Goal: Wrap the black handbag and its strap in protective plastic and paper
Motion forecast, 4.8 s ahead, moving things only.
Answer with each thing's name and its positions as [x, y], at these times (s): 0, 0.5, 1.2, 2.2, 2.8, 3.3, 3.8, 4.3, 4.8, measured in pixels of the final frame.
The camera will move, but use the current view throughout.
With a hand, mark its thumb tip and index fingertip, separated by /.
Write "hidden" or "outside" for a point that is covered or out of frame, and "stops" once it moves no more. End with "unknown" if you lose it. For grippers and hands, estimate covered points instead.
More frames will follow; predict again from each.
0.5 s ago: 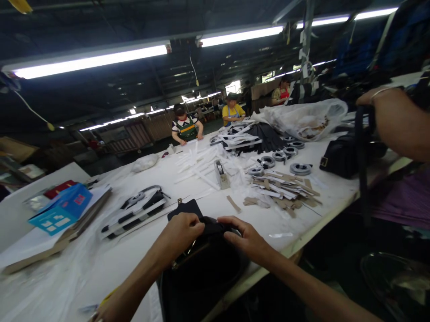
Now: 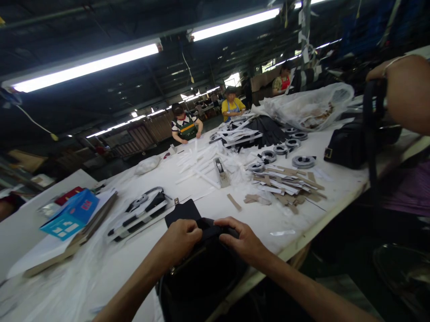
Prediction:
black handbag: [200, 271] [200, 272] [206, 264] [208, 259] stops
black leather strap: [208, 233] [213, 236] [215, 231] [220, 232] [222, 231] [222, 232] [216, 240] [218, 237] [215, 240]
left hand: [198, 233]/[194, 241] [204, 232]/[200, 240] [207, 229]/[210, 230] [220, 239]/[219, 234] [219, 241]/[218, 239] [220, 241]/[218, 239] [221, 243]/[220, 239] [219, 240]/[219, 239] [216, 241]/[209, 235]
right hand: [220, 236]/[215, 224] [217, 243]/[212, 230] [222, 235]/[216, 225] [233, 228]/[227, 224] [240, 222]/[238, 221] [240, 225]/[236, 226] [223, 236]/[222, 235] [225, 237]/[223, 238] [223, 240]/[217, 237]

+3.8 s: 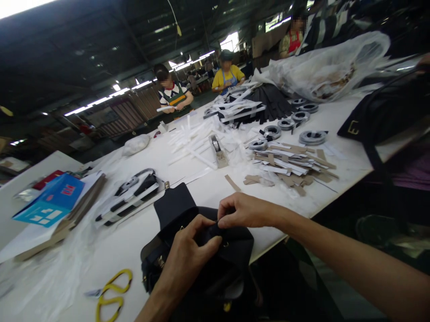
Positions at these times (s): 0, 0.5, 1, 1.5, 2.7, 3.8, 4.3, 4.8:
black handbag: [200, 253] [200, 252] [200, 254] [198, 258] [198, 255] outside [110, 292] [184, 221]
black leather strap: [212, 232] [215, 229] [211, 231] [209, 233] [210, 232] outside [141, 234] [170, 185]
left hand: [218, 236]/[217, 231] [216, 233]/[216, 230] [213, 234]/[204, 224] [208, 234]/[203, 230] [210, 236]/[202, 232] outside [45, 319]/[77, 290] [152, 201]/[151, 208]
right hand: [221, 227]/[220, 225] [224, 229]/[220, 228] [221, 231]/[214, 227] [221, 237]/[214, 228] [220, 237]/[219, 227] [117, 277]/[127, 252] [123, 239]/[146, 226] [142, 186]/[152, 186]

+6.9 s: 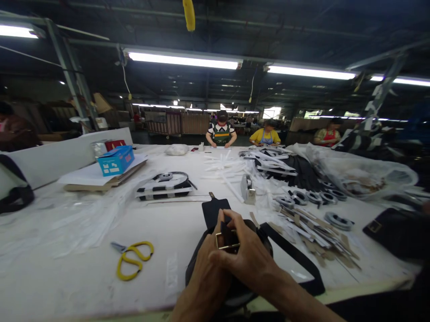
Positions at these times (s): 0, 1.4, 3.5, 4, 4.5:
black handbag: [228, 267] [242, 256] [242, 258] [248, 249] [248, 251]
black leather strap: [292, 253] [266, 185] [254, 184] [250, 190] [245, 199]
left hand: [235, 243]/[232, 222] [236, 227]/[234, 225] [237, 237]/[238, 238] [241, 232]/[243, 232] [241, 228]/[244, 232]
right hand: [216, 249]/[223, 213] [245, 212]/[235, 195] [253, 264]/[238, 250] unknown

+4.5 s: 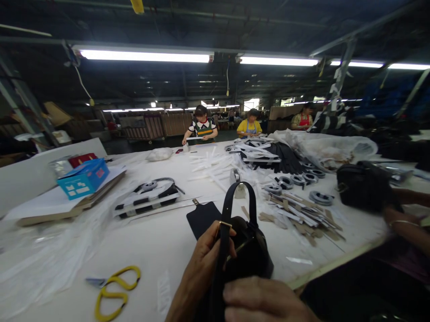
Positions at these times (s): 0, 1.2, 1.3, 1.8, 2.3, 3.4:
black handbag: [239, 259] [228, 274] [227, 273] [228, 266] [224, 276] [227, 261]
black leather strap: [229, 201] [239, 223] [239, 223] [243, 224] [230, 215] [215, 221]
left hand: [228, 234]/[233, 236] [228, 230]/[227, 247] [228, 231]/[225, 248] [229, 236]/[226, 249] [229, 234]/[231, 237] [207, 233]/[207, 220]
right hand: [253, 311]/[232, 290] [243, 215]/[239, 219] [244, 215]/[240, 219] [245, 214]/[241, 217] [251, 242]/[233, 230] [234, 178]/[240, 191]

